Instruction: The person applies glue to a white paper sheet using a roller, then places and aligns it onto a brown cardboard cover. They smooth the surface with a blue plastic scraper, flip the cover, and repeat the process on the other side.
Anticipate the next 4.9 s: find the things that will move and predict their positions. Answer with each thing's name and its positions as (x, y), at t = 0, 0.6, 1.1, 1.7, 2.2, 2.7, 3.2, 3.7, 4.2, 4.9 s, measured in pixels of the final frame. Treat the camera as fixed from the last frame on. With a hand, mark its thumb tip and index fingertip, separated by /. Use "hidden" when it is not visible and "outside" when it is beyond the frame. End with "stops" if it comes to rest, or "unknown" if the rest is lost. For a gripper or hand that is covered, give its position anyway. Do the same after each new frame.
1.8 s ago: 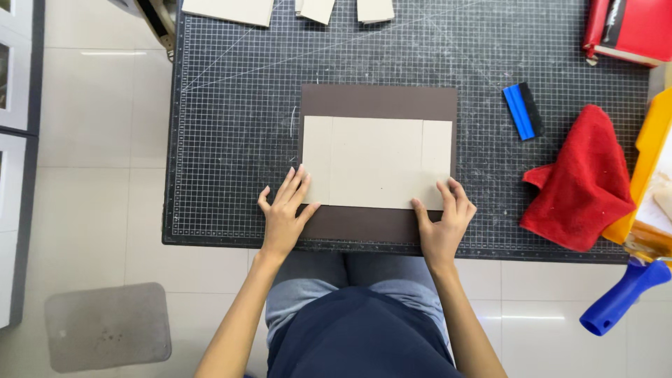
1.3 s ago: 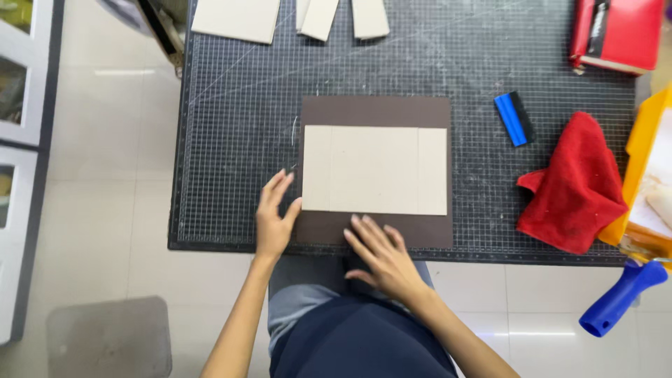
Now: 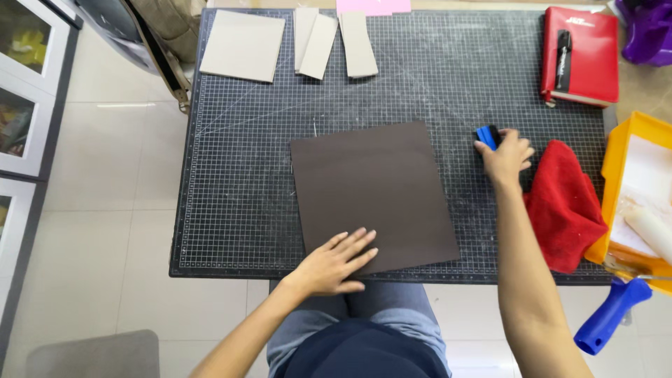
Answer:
blue plastic scraper: (489, 143) (404, 154) (413, 163) (306, 221) (335, 220) (428, 136) (452, 211) (411, 154) (354, 147) (416, 142)
left hand: (361, 287)/(375, 248) (349, 274)/(381, 259) (341, 285)/(380, 268) (355, 287)/(381, 284) (339, 292)/(366, 288) (419, 222)/(408, 182) (419, 227)/(405, 185) (420, 230)/(406, 188) (418, 228)/(419, 196) (339, 303)/(374, 274)
right hand: (477, 148)/(508, 132) (389, 155)/(414, 136) (405, 168)/(417, 145) (329, 225)/(328, 219) (359, 224)/(364, 206) (433, 148)/(432, 125) (449, 215)/(459, 192) (425, 166)/(421, 146) (360, 151)/(349, 133) (403, 142)/(413, 125)

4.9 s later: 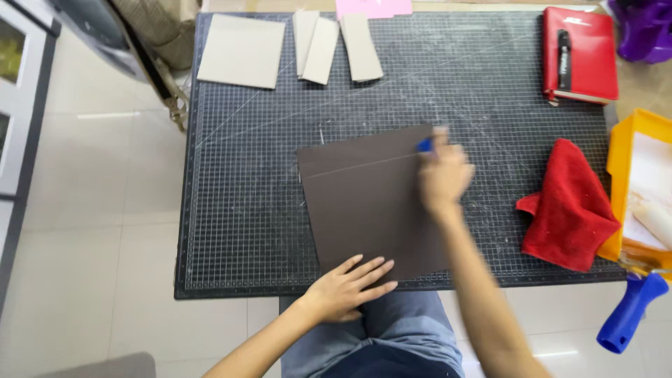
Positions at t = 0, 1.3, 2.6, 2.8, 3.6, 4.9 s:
blue plastic scraper: (428, 150) (399, 201) (487, 218) (478, 247) (355, 265) (291, 198)
left hand: (355, 318)/(389, 285) (358, 296)/(385, 284) (369, 308)/(399, 297) (417, 291)/(435, 268) (423, 289)/(439, 262) (297, 205)/(274, 182)
right hand: (414, 150)/(424, 133) (399, 214)/(405, 209) (489, 225)/(491, 206) (478, 254)/(465, 234) (348, 283)/(337, 266) (350, 219)/(348, 195)

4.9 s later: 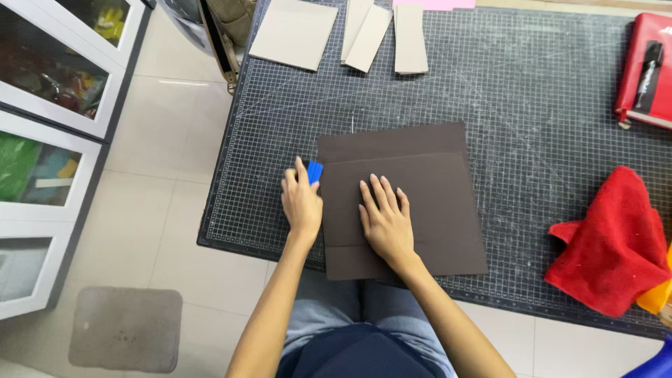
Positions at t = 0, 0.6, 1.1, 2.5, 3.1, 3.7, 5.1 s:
brown cover with glued grey board: (400, 202) (403, 205) (402, 203) (401, 206) (399, 218) (390, 195) (392, 193)
blue plastic scraper: (313, 175) (313, 243) (304, 196) (317, 237) (324, 278) (360, 213) (450, 144)
left hand: (318, 183)/(298, 157) (316, 249)/(299, 221) (309, 198)/(282, 179) (323, 242)/(301, 216) (331, 273)/(309, 245) (370, 273)/(396, 261) (371, 273)/(394, 260)
right hand: (362, 205)/(365, 180) (365, 205)/(369, 182) (364, 207)/(366, 184) (364, 208)/(366, 186) (368, 232)/(362, 217) (368, 211)/(357, 195) (436, 143)/(451, 119)

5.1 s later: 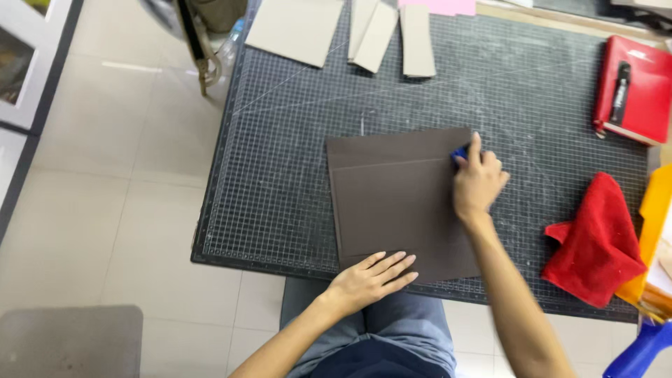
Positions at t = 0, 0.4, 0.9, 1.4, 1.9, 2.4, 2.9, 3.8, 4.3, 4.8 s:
blue plastic scraper: (461, 159) (418, 156) (448, 162) (447, 193) (464, 218) (426, 243) (376, 239) (368, 173) (380, 246) (373, 200)
left hand: (388, 286)/(413, 272) (387, 285)/(414, 272) (387, 284)/(416, 271) (383, 287)/(412, 274) (382, 298)/(410, 295) (350, 212)/(331, 197) (358, 218)/(351, 213) (357, 219)/(348, 217) (356, 217)/(350, 215) (355, 223)/(346, 222)
right hand: (447, 157)/(463, 136) (420, 159)/(433, 151) (450, 158)/(463, 132) (436, 195)/(446, 201) (467, 222)/(479, 225) (423, 247)/(443, 232) (369, 234)/(390, 213) (377, 175)/(366, 155) (393, 251)/(378, 232) (385, 208)/(373, 192)

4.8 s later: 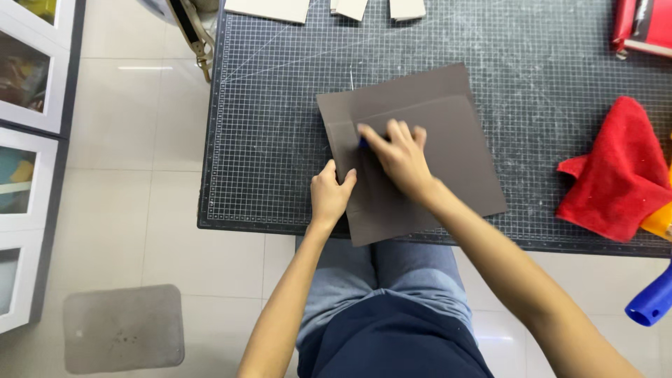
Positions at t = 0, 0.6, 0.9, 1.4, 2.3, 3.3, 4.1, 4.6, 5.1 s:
brown cover with glued grey board: (411, 153) (410, 148) (407, 144) (408, 146) (413, 148) (363, 171) (412, 130) (409, 132) (409, 136)
blue plastic scraper: (366, 143) (356, 155) (349, 195) (369, 188) (458, 129) (494, 185) (405, 140) (366, 169) (406, 172)
left hand: (354, 171)/(345, 172) (365, 214)/(328, 170) (367, 213)/(309, 165) (366, 215)/(316, 165) (371, 213)/(325, 161) (334, 72)/(324, 76) (348, 165)/(327, 127) (346, 158)/(337, 130) (354, 158)/(329, 145)
right hand: (381, 151)/(365, 134) (370, 153)/(352, 133) (358, 182)/(335, 165) (382, 175)/(359, 157) (467, 135)/(457, 114) (492, 196)/(497, 173) (409, 146)/(418, 116) (375, 174)/(379, 146) (408, 178)/(401, 160)

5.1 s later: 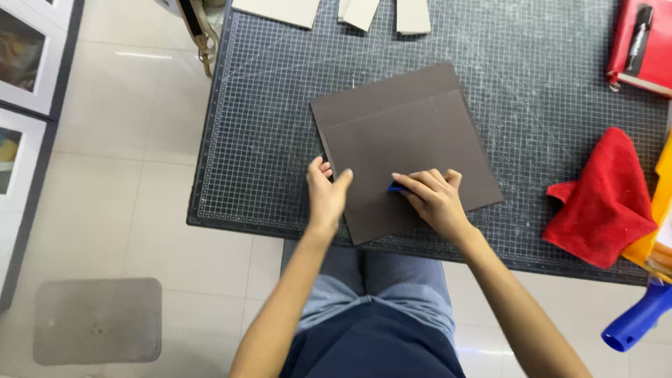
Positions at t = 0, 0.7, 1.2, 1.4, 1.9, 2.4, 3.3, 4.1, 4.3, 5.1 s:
brown cover with glued grey board: (405, 151) (409, 147) (405, 148) (405, 143) (406, 145) (388, 92) (409, 137) stops
blue plastic scraper: (399, 188) (362, 126) (375, 171) (386, 200) (352, 146) (337, 128) (360, 173) (351, 185) (447, 125) (335, 146)
left hand: (349, 169)/(325, 153) (356, 167)/(344, 152) (349, 169)/(338, 159) (346, 170)/(323, 149) (367, 212)/(332, 173) (366, 209)/(330, 171) (366, 243)/(380, 226) (370, 237)/(379, 228) stops
right hand: (401, 193)/(395, 176) (363, 131)/(358, 113) (375, 171)/(372, 150) (384, 199)/(380, 181) (361, 147)/(352, 125) (342, 144)/(337, 119) (376, 172)/(383, 144) (373, 180)/(375, 165) (443, 131)/(452, 119) (351, 143)/(348, 116)

